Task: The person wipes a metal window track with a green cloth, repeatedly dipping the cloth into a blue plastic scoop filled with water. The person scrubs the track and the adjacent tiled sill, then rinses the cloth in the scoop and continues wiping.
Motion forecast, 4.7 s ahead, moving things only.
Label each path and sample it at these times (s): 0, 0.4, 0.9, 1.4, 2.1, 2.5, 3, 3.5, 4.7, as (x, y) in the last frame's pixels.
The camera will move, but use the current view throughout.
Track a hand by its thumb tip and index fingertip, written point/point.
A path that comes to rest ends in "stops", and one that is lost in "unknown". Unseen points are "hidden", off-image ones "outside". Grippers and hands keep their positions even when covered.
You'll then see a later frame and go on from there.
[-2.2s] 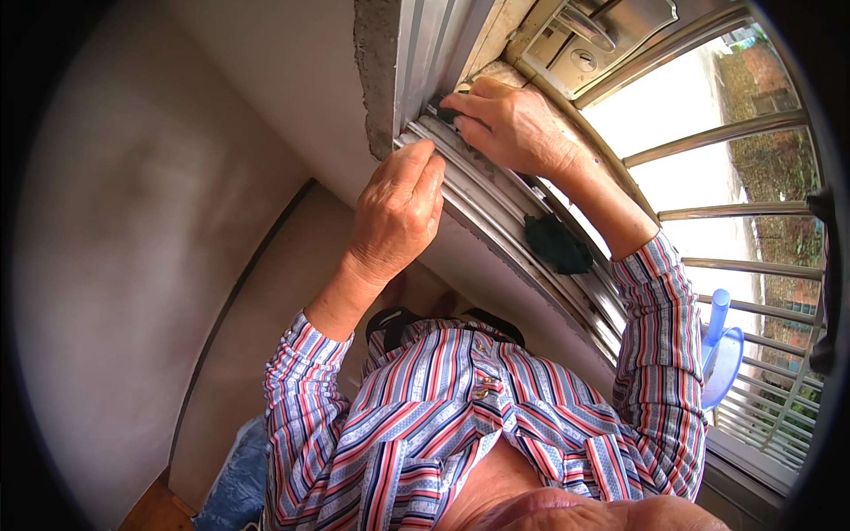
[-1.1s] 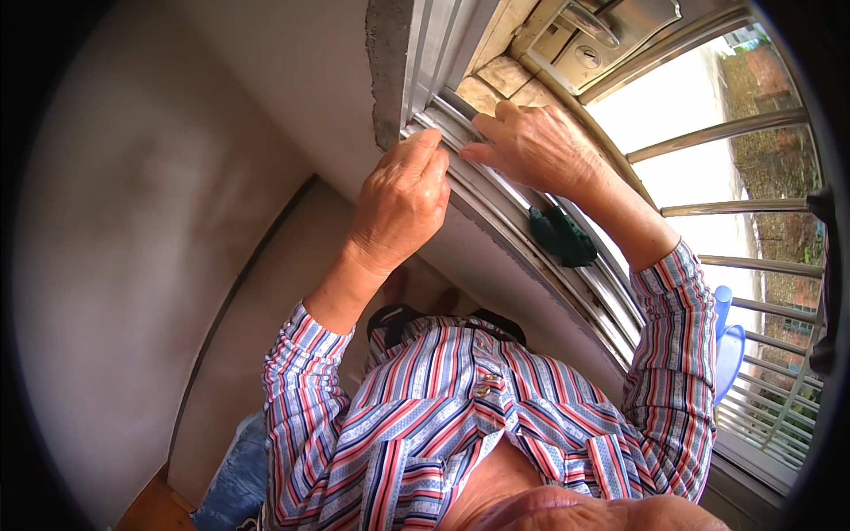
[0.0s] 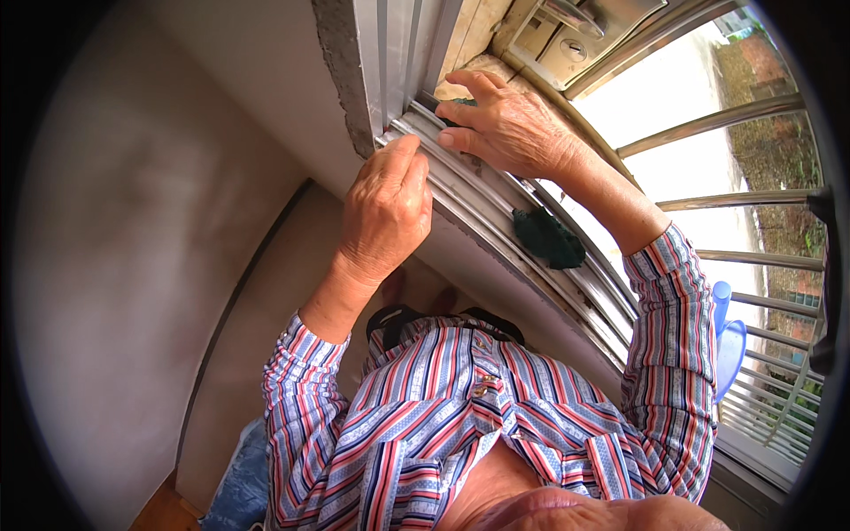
green cloth: (457, 112) (453, 115) hidden hidden (555, 173) (639, 163) (586, 171) (586, 168) (560, 165)
left hand: (417, 178)/(418, 163) (419, 177)/(421, 164) (419, 175)/(426, 162) (410, 176)/(417, 158) (427, 161)/(440, 144) (562, 167)/(585, 133) (552, 131)/(570, 117) (562, 158)/(569, 144) (551, 185)/(559, 164)
right hand: (445, 139)/(445, 106) (433, 141)/(433, 105) (426, 144)/(440, 115) (468, 185)/(482, 149) (564, 177)/(557, 152) (646, 171)/(653, 148) (634, 194)/(631, 169) (613, 210)/(606, 196) (581, 209)/(566, 187)

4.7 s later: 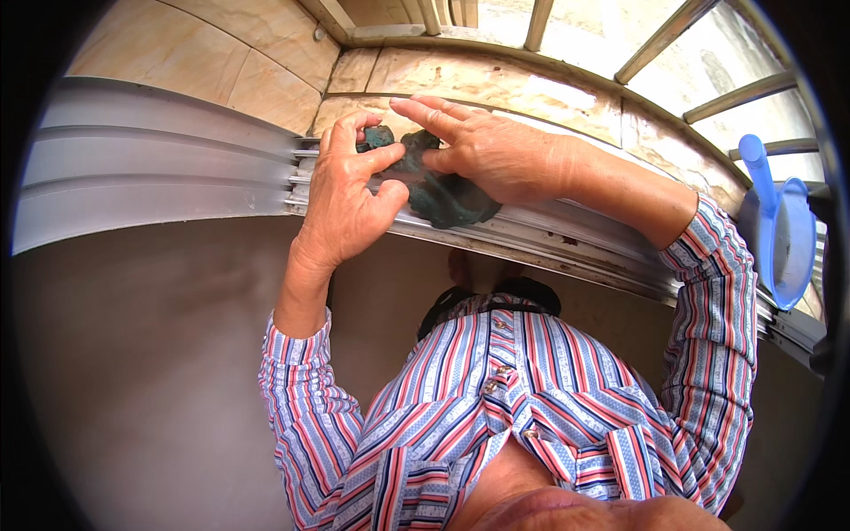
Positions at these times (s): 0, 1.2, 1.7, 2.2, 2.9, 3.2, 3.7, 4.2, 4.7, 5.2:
green cloth: (402, 150) (369, 154) (349, 144) (572, 99) (745, 123) (739, 134) (749, 141) (729, 108) (705, 73) (647, 163)
left hand: (391, 182)/(398, 150) (362, 183)/(363, 152) (359, 161)/(361, 147) (572, 34)/(568, 54) (712, 101)/(710, 85) (721, 137)/(716, 131) (747, 150)/(741, 140) (778, 119)/(760, 81) (708, 45)/(714, 47) (630, 141)/(635, 132)
right hand: (467, 177)/(436, 163) (432, 168)/(401, 164) (424, 173)/(391, 170) (594, 106)/(545, 49) (764, 140)/(758, 123) (747, 137)/(745, 124) (744, 146)/(738, 136) unknown

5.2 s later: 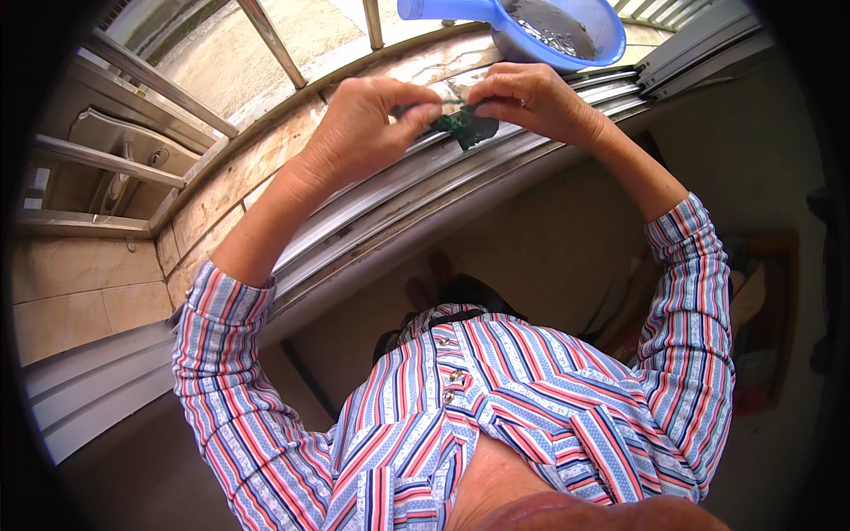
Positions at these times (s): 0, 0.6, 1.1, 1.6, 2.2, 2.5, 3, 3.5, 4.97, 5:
green cloth: (465, 125) (399, 162) (376, 180) (303, 206) (241, 220) (235, 229) (218, 240) (194, 246) (188, 257) (189, 257)
left hand: (428, 114)/(437, 102) (378, 183)/(387, 159) (343, 210)/(340, 202) (289, 222)/(282, 221) (224, 221)/(227, 211) (216, 240)/(209, 233) (214, 251)/(206, 250) (187, 252)/(183, 244) (178, 260)/(176, 261) (179, 259)/(176, 261)
right hand: (483, 112)/(472, 100) (415, 165)/(419, 156) (430, 163)/(428, 151) (325, 196)/(329, 190) (253, 214)/(257, 207) (253, 224)/(243, 214) (239, 234)/(242, 225) (205, 244)/(208, 236) (197, 254)/(201, 247) (198, 253)/(199, 247)

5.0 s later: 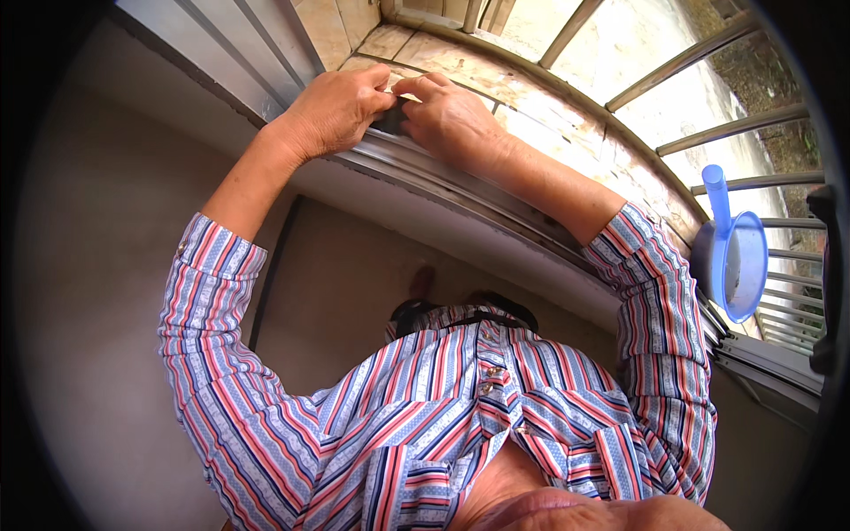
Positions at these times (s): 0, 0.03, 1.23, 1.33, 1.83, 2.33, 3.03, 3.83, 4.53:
green cloth: (390, 117) (393, 118) (789, 209) (787, 200) hidden hidden hidden (669, 93) (437, 8)
green cloth: hidden hidden (760, 187) (758, 180) (728, 175) (737, 173) (748, 172) (550, 112) (309, 82)
left hand: (375, 108)/(373, 107) (378, 109)/(376, 107) (801, 192)/(792, 200) (797, 187)/(790, 192) (768, 173)/(762, 179) (722, 200)/(715, 189) (770, 153)/(762, 148) (597, 114)/(602, 93) (293, 108)/(294, 79)
right hand: (407, 125)/(410, 120) (409, 125)/(407, 118) (799, 202)/(792, 184) (798, 195)/(786, 172) (763, 179)/(752, 181) (736, 205)/(732, 196) (761, 146)/(748, 150) (682, 100)/(667, 73) (447, 39)/(442, 15)

